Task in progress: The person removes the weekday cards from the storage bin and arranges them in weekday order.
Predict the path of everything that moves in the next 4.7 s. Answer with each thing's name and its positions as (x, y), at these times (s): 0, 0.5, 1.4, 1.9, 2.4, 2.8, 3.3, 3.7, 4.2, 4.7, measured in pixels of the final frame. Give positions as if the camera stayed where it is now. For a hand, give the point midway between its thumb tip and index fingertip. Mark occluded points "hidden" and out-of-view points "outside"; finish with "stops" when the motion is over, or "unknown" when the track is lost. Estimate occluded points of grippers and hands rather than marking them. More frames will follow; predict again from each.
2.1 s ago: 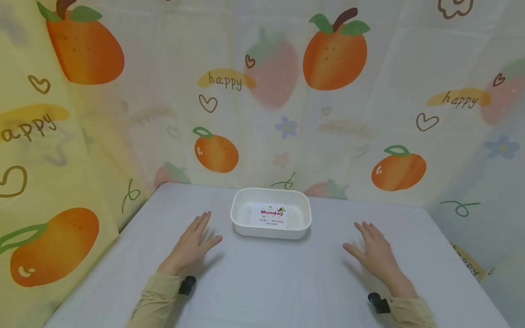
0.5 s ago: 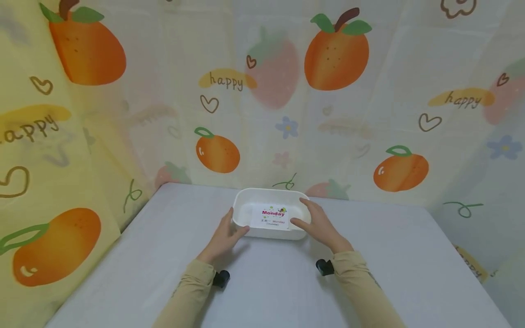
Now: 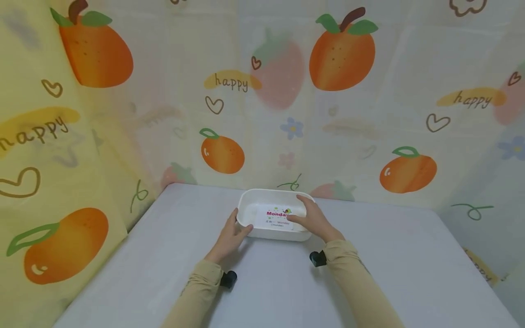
white Monday card: (278, 218) (278, 218) (278, 218) (278, 218) (278, 218) (278, 219) (278, 218) (279, 214) (281, 209) (288, 206)
right hand: (287, 206) (282, 206) (280, 211) (281, 215) (281, 216) (281, 219) (282, 218) (283, 213) (288, 201) (294, 197)

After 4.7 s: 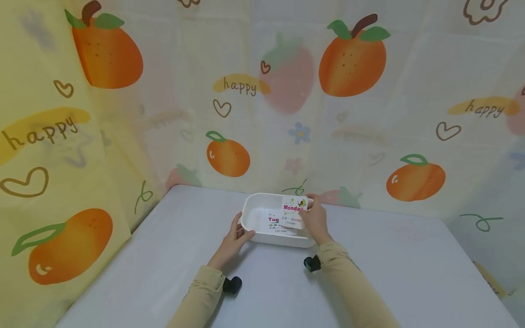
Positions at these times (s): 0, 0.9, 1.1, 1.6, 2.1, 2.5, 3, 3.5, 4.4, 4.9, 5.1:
white Monday card: (294, 211) (333, 218) (345, 219) (347, 225) (338, 229) (337, 231) stops
right hand: (299, 202) (346, 211) (359, 212) (358, 217) (346, 219) (344, 223) (345, 225) (345, 226) (347, 224) (343, 216) (336, 210)

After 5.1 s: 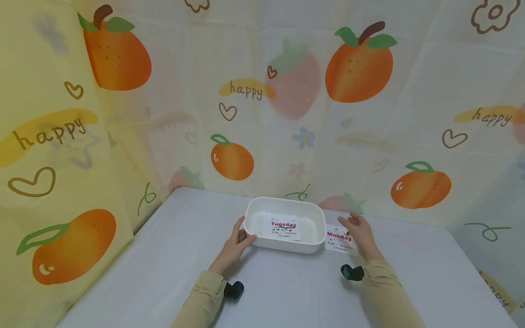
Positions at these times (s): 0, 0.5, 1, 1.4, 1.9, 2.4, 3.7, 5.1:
white Tuesday card: (284, 228) (284, 228) (284, 228) (284, 228) (284, 228) (284, 228) (285, 229) (292, 221)
right hand: (340, 215) (321, 203) (299, 205) (289, 209) (287, 215) (288, 220) (289, 227) (297, 210)

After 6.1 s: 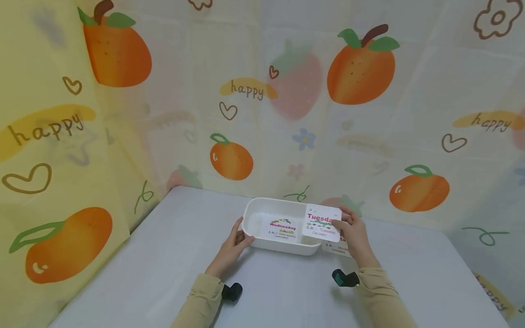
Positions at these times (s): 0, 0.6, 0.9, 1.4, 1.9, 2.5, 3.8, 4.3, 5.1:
white Tuesday card: (322, 223) (353, 232) (362, 239) (371, 245) (373, 245) (370, 246) stops
right hand: (331, 212) (363, 223) (370, 230) (379, 236) (380, 235) (378, 236) (379, 237) (380, 232) (346, 212)

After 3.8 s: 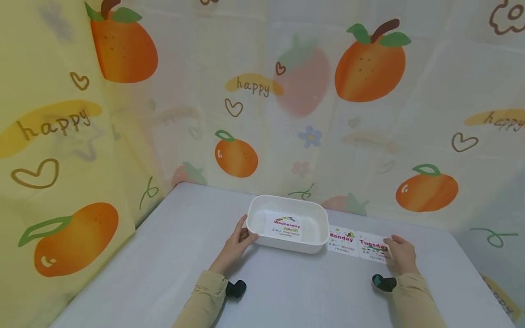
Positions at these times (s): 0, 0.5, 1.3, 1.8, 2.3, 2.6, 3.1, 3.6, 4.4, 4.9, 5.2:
right hand: (385, 237) (385, 232) (351, 211) (320, 204) (297, 209) (292, 212) (291, 217) (291, 219) (290, 224) stops

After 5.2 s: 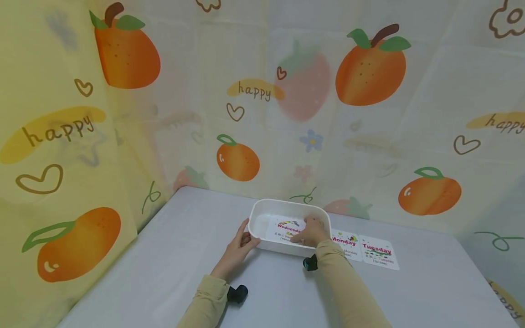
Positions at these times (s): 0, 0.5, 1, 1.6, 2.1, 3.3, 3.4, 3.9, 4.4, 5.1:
white Wednesday card: (290, 231) (290, 230) (291, 227) (293, 225) (296, 225) (370, 247) (379, 250) (406, 257) (420, 262) (415, 257)
right hand: (293, 229) (294, 228) (296, 219) (297, 215) (304, 214) (383, 242) (392, 245) (418, 251) (433, 255) (428, 250)

